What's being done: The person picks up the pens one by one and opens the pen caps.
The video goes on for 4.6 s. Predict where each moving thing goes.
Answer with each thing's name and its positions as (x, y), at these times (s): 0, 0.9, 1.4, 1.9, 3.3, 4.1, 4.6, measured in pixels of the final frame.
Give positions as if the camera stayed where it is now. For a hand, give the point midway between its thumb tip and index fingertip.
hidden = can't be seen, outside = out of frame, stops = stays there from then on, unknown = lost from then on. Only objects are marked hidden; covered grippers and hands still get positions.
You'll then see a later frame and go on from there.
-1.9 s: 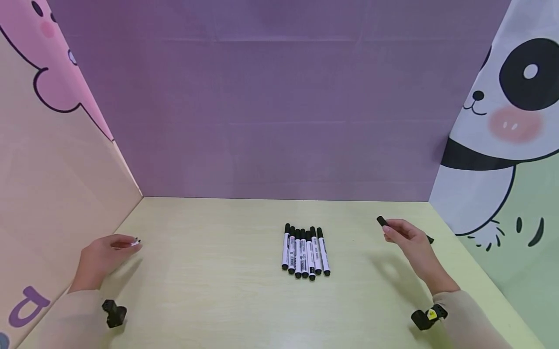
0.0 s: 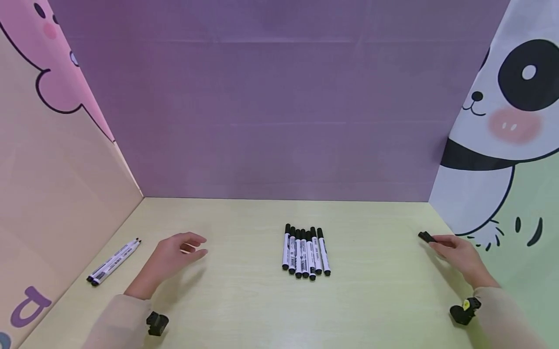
left hand: (201, 245) (214, 248) (221, 247) (235, 244) (275, 239) stops
right hand: (419, 239) (421, 244) (422, 243) (411, 239) (370, 232) (351, 233) (347, 235)

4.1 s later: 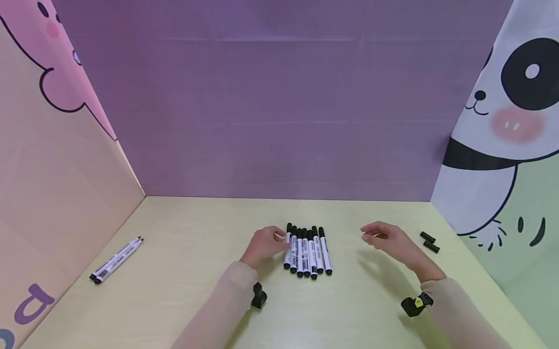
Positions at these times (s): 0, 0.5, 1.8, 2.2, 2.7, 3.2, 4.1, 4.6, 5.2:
white marker pen: (287, 246) (283, 248) (293, 242) (302, 244) (307, 248) (311, 250) (306, 249) (305, 247) (303, 244)
black pen cap: (289, 228) (287, 229) (308, 223) (319, 226) (325, 230) (330, 236) (326, 236) (325, 233) (324, 231)
left hand: (280, 238) (278, 240) (291, 236) (299, 241) (302, 245) (304, 249) (311, 243) (309, 247) (312, 237)
right hand: (353, 233) (349, 234) (333, 230) (328, 225) (325, 229) (322, 231) (315, 234) (312, 233) (310, 231)

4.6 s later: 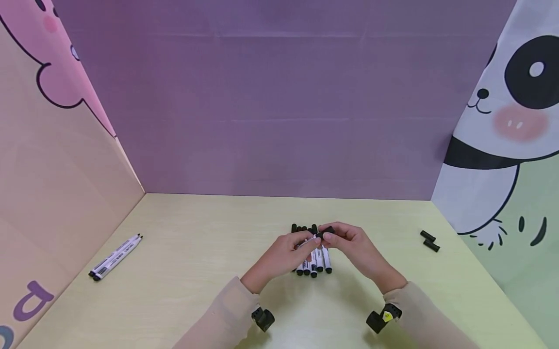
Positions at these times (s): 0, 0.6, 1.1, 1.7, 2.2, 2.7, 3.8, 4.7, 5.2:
white marker pen: (305, 245) (304, 243) (303, 243) (303, 243) (303, 245) (298, 243) (278, 231) (246, 224) (217, 223)
black pen cap: (326, 232) (325, 229) (326, 229) (326, 228) (329, 226) (334, 223) stops
left hand: (309, 245) (312, 235) (312, 237) (311, 240) (307, 242) (298, 237) (278, 227) (245, 217) (218, 216)
right hand: (312, 231) (310, 229) (311, 230) (311, 229) (314, 224) (319, 219) (321, 227) stops

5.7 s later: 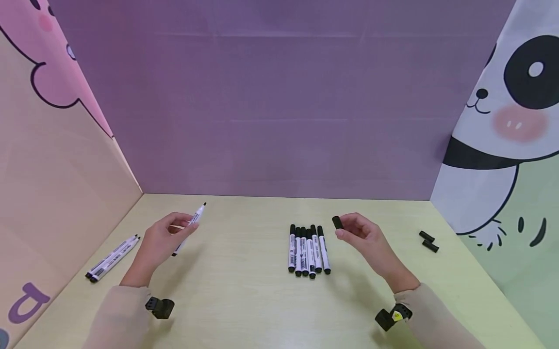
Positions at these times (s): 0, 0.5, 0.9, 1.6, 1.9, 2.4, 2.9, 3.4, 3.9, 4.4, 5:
white marker pen: (190, 229) (165, 238) (149, 247) (135, 258) (131, 259) (129, 262) stops
black pen cap: (337, 223) (341, 223) (342, 222) (346, 221) (349, 220) (367, 218) (377, 218) (390, 220) (402, 220) (409, 220) (416, 223)
left hand: (191, 220) (167, 229) (152, 237) (138, 245) (135, 247) (132, 251) (130, 247) (138, 241) (155, 237) (170, 235) (189, 237)
right hand: (327, 227) (331, 225) (333, 222) (336, 222) (339, 221) (357, 218) (368, 219) (380, 221) (391, 221) (397, 221) (404, 224)

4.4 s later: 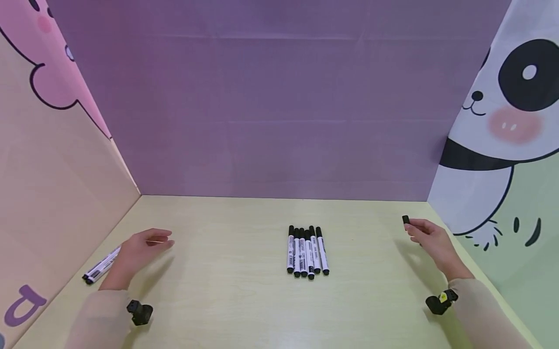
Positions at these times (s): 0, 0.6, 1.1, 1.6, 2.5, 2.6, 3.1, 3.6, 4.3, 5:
black pen cap: (406, 221) (414, 224) (417, 228) (415, 233) (412, 236) stops
left hand: (168, 236) (187, 239) (199, 239) (213, 237) (226, 239) (228, 239) (243, 238) (256, 239) (273, 242) (282, 241)
right hand: (394, 221) (401, 225) (405, 229) (405, 233) (404, 234) (405, 234) (404, 231) (394, 228) (375, 226) (354, 228)

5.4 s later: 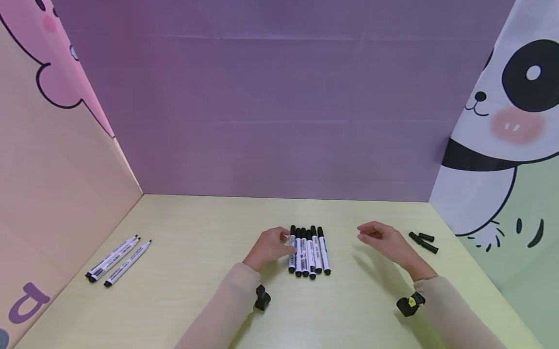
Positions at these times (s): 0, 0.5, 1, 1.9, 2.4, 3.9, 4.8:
white marker pen with black cap: (293, 249) (289, 249) (285, 248) (293, 241) (306, 245) stops
left hand: (285, 240) (284, 242) (281, 242) (290, 237) (300, 244) (312, 243) (315, 239)
right hand: (349, 231) (342, 233) (337, 234) (330, 233) (324, 231) (317, 234) (317, 232)

